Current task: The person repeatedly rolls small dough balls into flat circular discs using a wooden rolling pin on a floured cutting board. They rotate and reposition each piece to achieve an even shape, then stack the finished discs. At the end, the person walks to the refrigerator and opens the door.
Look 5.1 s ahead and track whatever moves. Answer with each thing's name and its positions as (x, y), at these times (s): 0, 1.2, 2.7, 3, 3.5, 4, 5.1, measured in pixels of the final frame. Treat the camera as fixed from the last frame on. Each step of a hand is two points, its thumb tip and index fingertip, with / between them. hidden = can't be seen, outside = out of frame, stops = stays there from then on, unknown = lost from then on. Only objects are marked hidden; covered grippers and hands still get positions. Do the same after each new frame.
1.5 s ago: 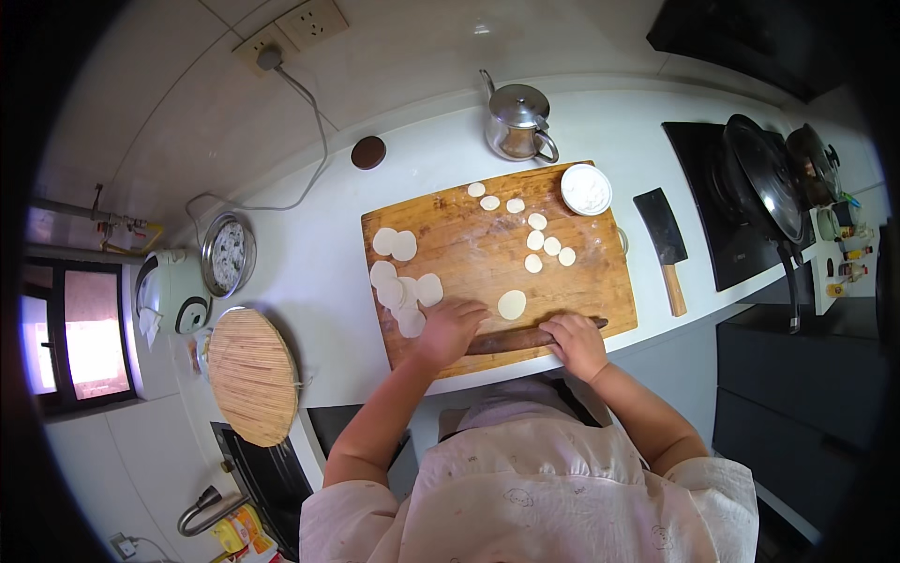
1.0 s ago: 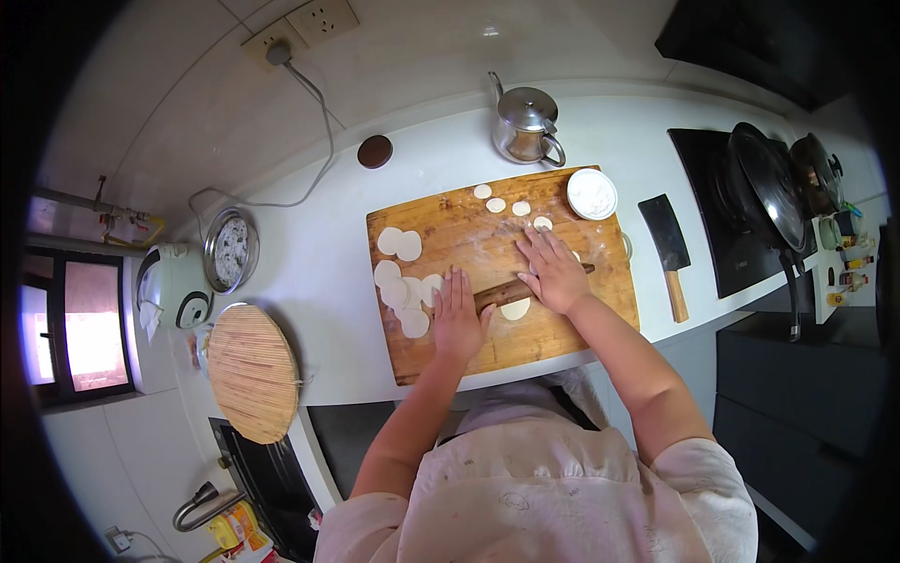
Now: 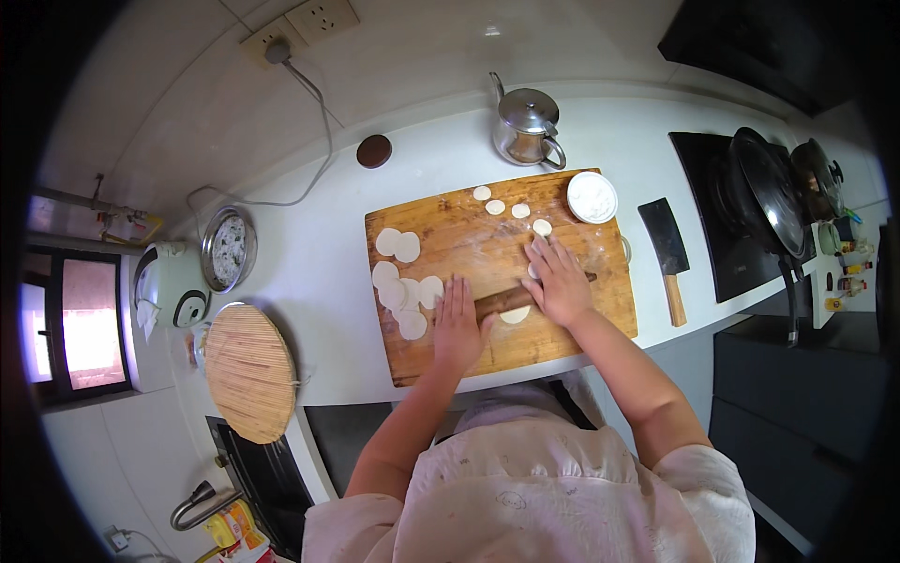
wooden rolling pin: (509, 298) (519, 340) (532, 318) (528, 288) (523, 286) (533, 316) (538, 323)
flat dough disc: (515, 311) (514, 310) (415, 246) stops
round dough piece: (534, 270) (534, 270) (527, 302) (525, 300) (524, 297) (524, 297) hidden
left hand: (491, 319)/(464, 281) (508, 303)/(502, 286) (503, 329)/(500, 294) (503, 290)/(488, 253) (500, 291)/(478, 256) (521, 298)/(512, 286) (470, 230)/(458, 196)
right hand: (527, 283)/(529, 247) (549, 346)/(541, 326) (564, 328)/(559, 304) (549, 278)/(557, 244) (540, 268)/(550, 234) (551, 328)/(555, 297) (563, 337)/(566, 317)

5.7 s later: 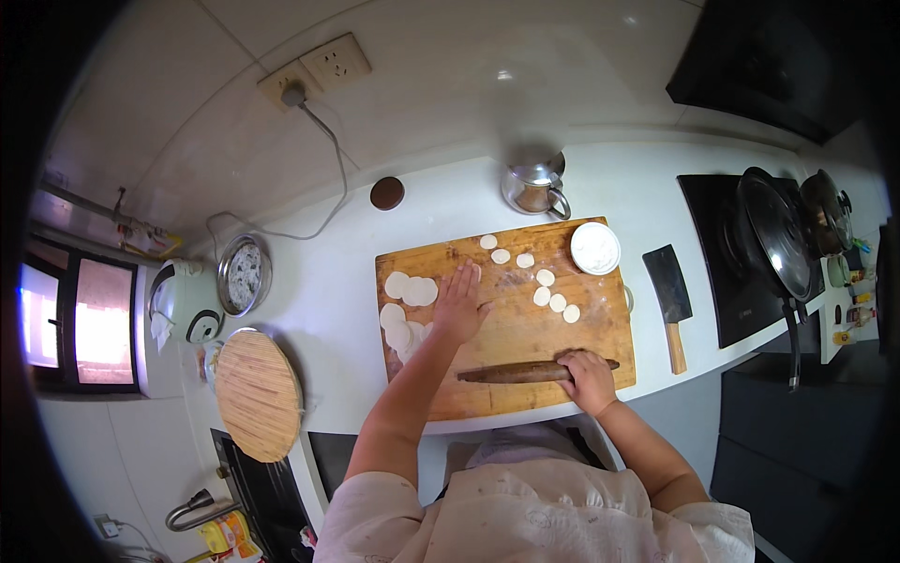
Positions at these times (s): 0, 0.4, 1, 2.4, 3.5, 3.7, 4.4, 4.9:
wooden rolling pin: (534, 372) (533, 375) (535, 375) (526, 366) (532, 377) (534, 376) (533, 388) (530, 348)
round dough piece: (474, 273) (491, 302) (517, 349) (519, 356) (467, 303) (478, 314) (519, 355) (520, 358)
left hand: (492, 311)/(479, 272) (524, 309)/(515, 271) (493, 370)/(493, 333) (512, 359)/(506, 327) (492, 338)/(487, 303) (491, 333)/(480, 294) (505, 361)/(514, 334) (510, 354)/(507, 316)
right hand: (561, 380)/(561, 362) (558, 385)/(556, 365) (563, 385)/(560, 364) (539, 382)/(547, 342) (558, 386)/(554, 367) (560, 387)/(557, 368) (562, 394)/(557, 374) (552, 349)/(561, 322)

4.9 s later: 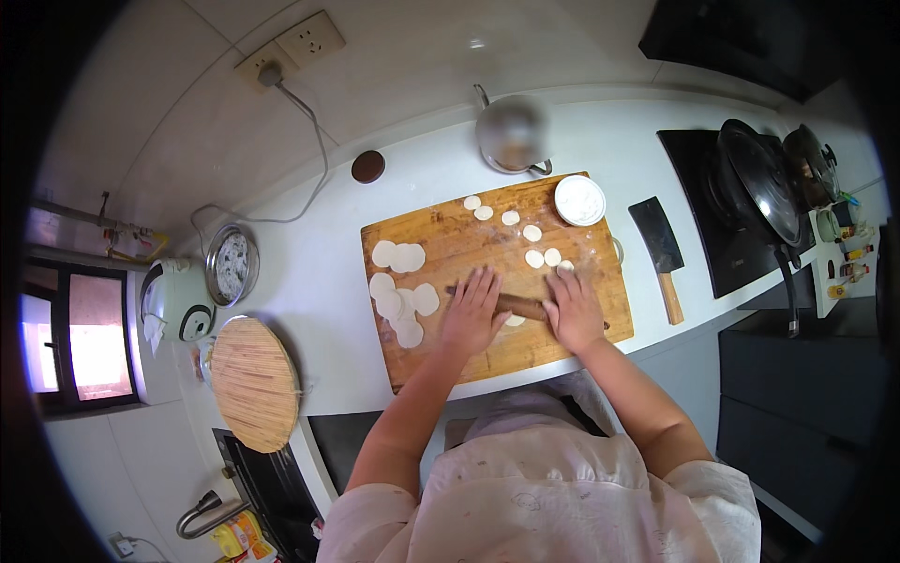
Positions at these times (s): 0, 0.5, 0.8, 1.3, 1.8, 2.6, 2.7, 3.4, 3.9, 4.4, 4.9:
wooden rolling pin: (523, 307) (517, 311) (516, 309) (517, 351) (505, 337) (508, 301) (509, 301) (513, 347) (527, 341) (535, 343) (533, 312)
round dough piece: (513, 318) (510, 312) (509, 317) (515, 317) (504, 318) (505, 309) (505, 310) (509, 322) (404, 305) stops
round dough piece: (534, 259) (534, 259) (534, 259) (534, 259) (534, 259) (534, 259) (534, 259) (534, 259) (534, 259) (535, 303) (534, 302)
left hand: (504, 316)/(497, 277) (495, 325)/(484, 285) (494, 321)/(485, 282) (506, 332)/(513, 308) (482, 343)/(478, 308) (488, 281)/(478, 246) (490, 283)/(480, 249) (510, 310)/(506, 303) (466, 271)/(468, 252) (525, 323)/(530, 294) (502, 322)/(496, 284)
right hand: (546, 306)/(552, 278) (535, 311)/(544, 274) (535, 311)/(548, 273) (540, 360)/(526, 341) (527, 347)/(521, 319) (527, 282)/(538, 248) (528, 286)/(539, 250) (541, 358)/(535, 337) (559, 353)/(554, 334) (563, 351)/(557, 331) (553, 321)/(556, 293)

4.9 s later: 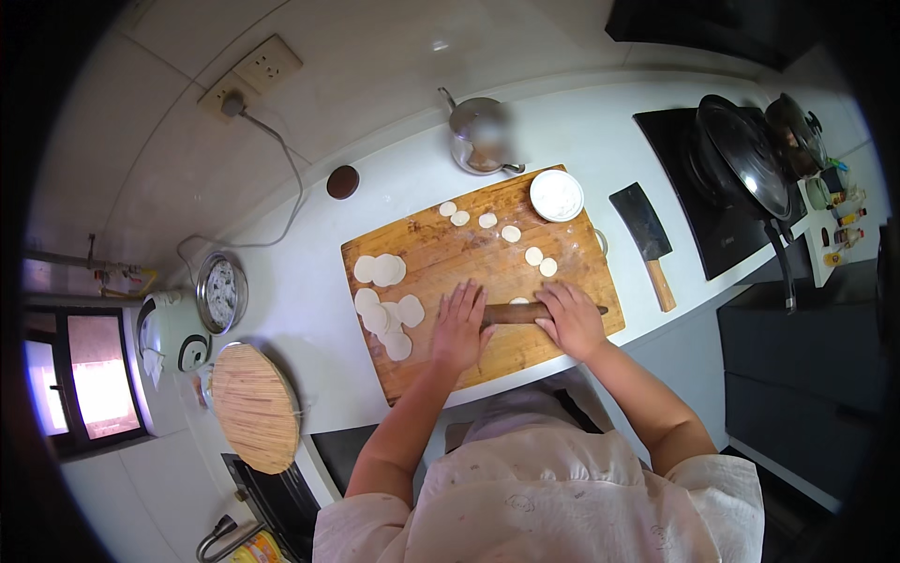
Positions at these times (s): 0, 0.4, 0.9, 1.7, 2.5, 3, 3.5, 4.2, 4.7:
wooden rolling pin: (520, 312) (520, 312) (518, 310) (521, 330) (517, 318) (515, 306) (517, 296) (518, 341) (517, 342)
round dough piece: (519, 303) (520, 301) (519, 298) (519, 306) (509, 303) (508, 295) (508, 306) (499, 295) (465, 316)
right hand: (542, 320)/(541, 291) (539, 316)/(544, 279) (536, 310)/(540, 273) (548, 340)/(542, 315) (547, 328)/(537, 303) (534, 313)/(538, 276) (536, 301)/(544, 263) (545, 349)/(537, 323) (553, 251)/(549, 236)

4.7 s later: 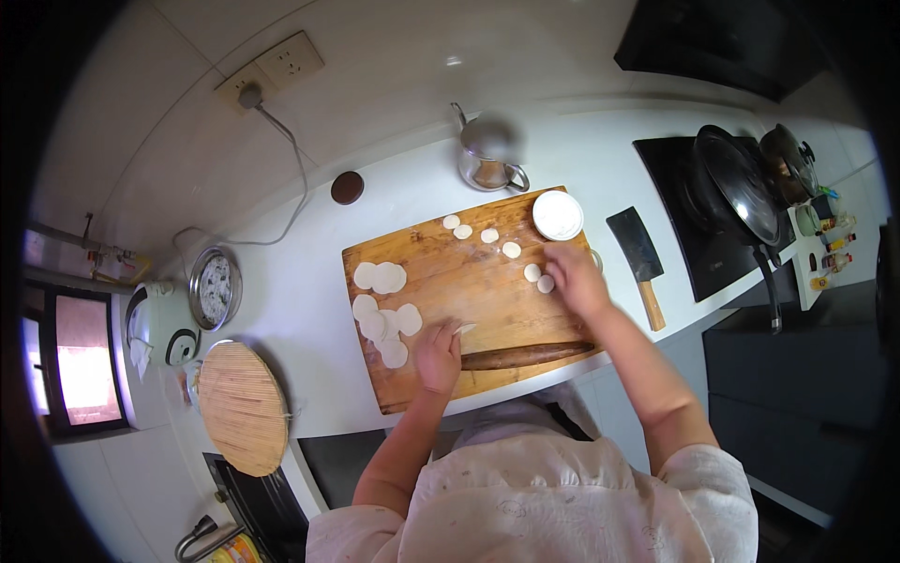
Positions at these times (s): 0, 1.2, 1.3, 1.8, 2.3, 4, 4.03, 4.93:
wooden rolling pin: (517, 356) (517, 356) (517, 356) (511, 360) (510, 328) (514, 352) (513, 353) (494, 320)
round dough piece: (463, 328) (433, 333) (433, 332) (499, 333) (500, 339) (497, 325) (498, 321) (487, 338)
left hand: (454, 335)/(456, 321) (424, 334)/(415, 320) (426, 332)/(417, 318) (481, 326)/(482, 314) (484, 345)/(471, 306) (490, 325)/(489, 321) (490, 324)/(490, 321) (475, 325)/(454, 284)
right hand: (551, 269)/(547, 255) (502, 274)/(495, 258) (515, 275)/(517, 251) (533, 369)/(523, 348) (523, 323)/(529, 289) (535, 363)/(526, 342) (536, 363)/(526, 342) (503, 306)/(512, 269)

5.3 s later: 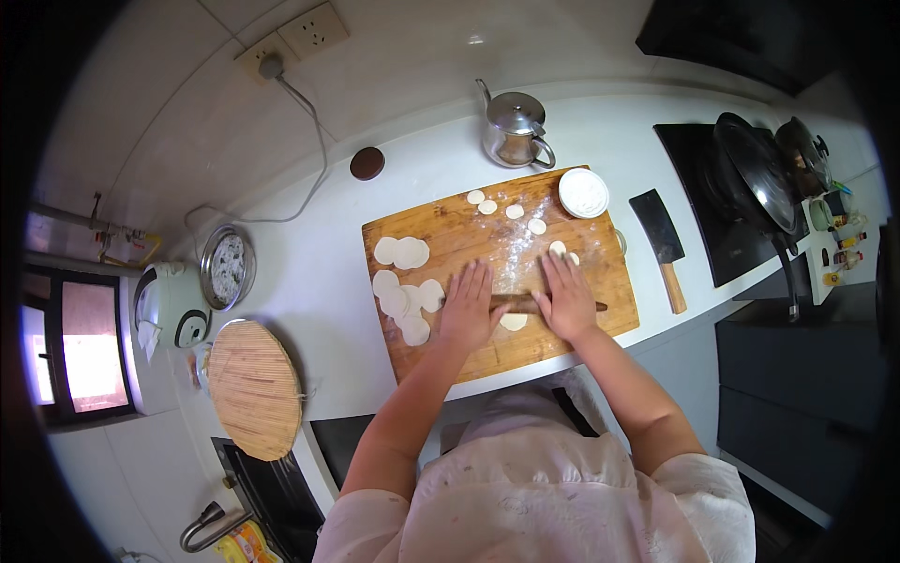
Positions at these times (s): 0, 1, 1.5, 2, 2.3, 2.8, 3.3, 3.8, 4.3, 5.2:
wooden rolling pin: (520, 303) (518, 341) (523, 338) (554, 330) (561, 335) (555, 331) (555, 334) (562, 338) (562, 342) (525, 288)
round dough piece: (513, 318) (480, 299) (401, 265) stops
small round dough piece: (487, 207) (487, 207) (487, 207) (485, 211) (493, 249) (505, 318) hidden hidden hidden (528, 302)
left hand: (503, 307)/(487, 266) (473, 298)/(475, 288) (382, 260)/(377, 245) (482, 236)/(487, 215) (488, 297)/(493, 278) (499, 307)/(493, 298) (499, 313)/(497, 297) (506, 341)/(501, 303) (516, 312)/(505, 273) (499, 294)/(471, 264)
right hand: (536, 293)/(548, 257) (543, 353)/(537, 330) (545, 350)/(538, 326) (580, 344)/(574, 318) (586, 343)/(578, 320) (579, 337)/(568, 316) (580, 337)/(567, 318) (587, 340)/(572, 323) (585, 343)/(571, 326) (530, 277)/(526, 239)

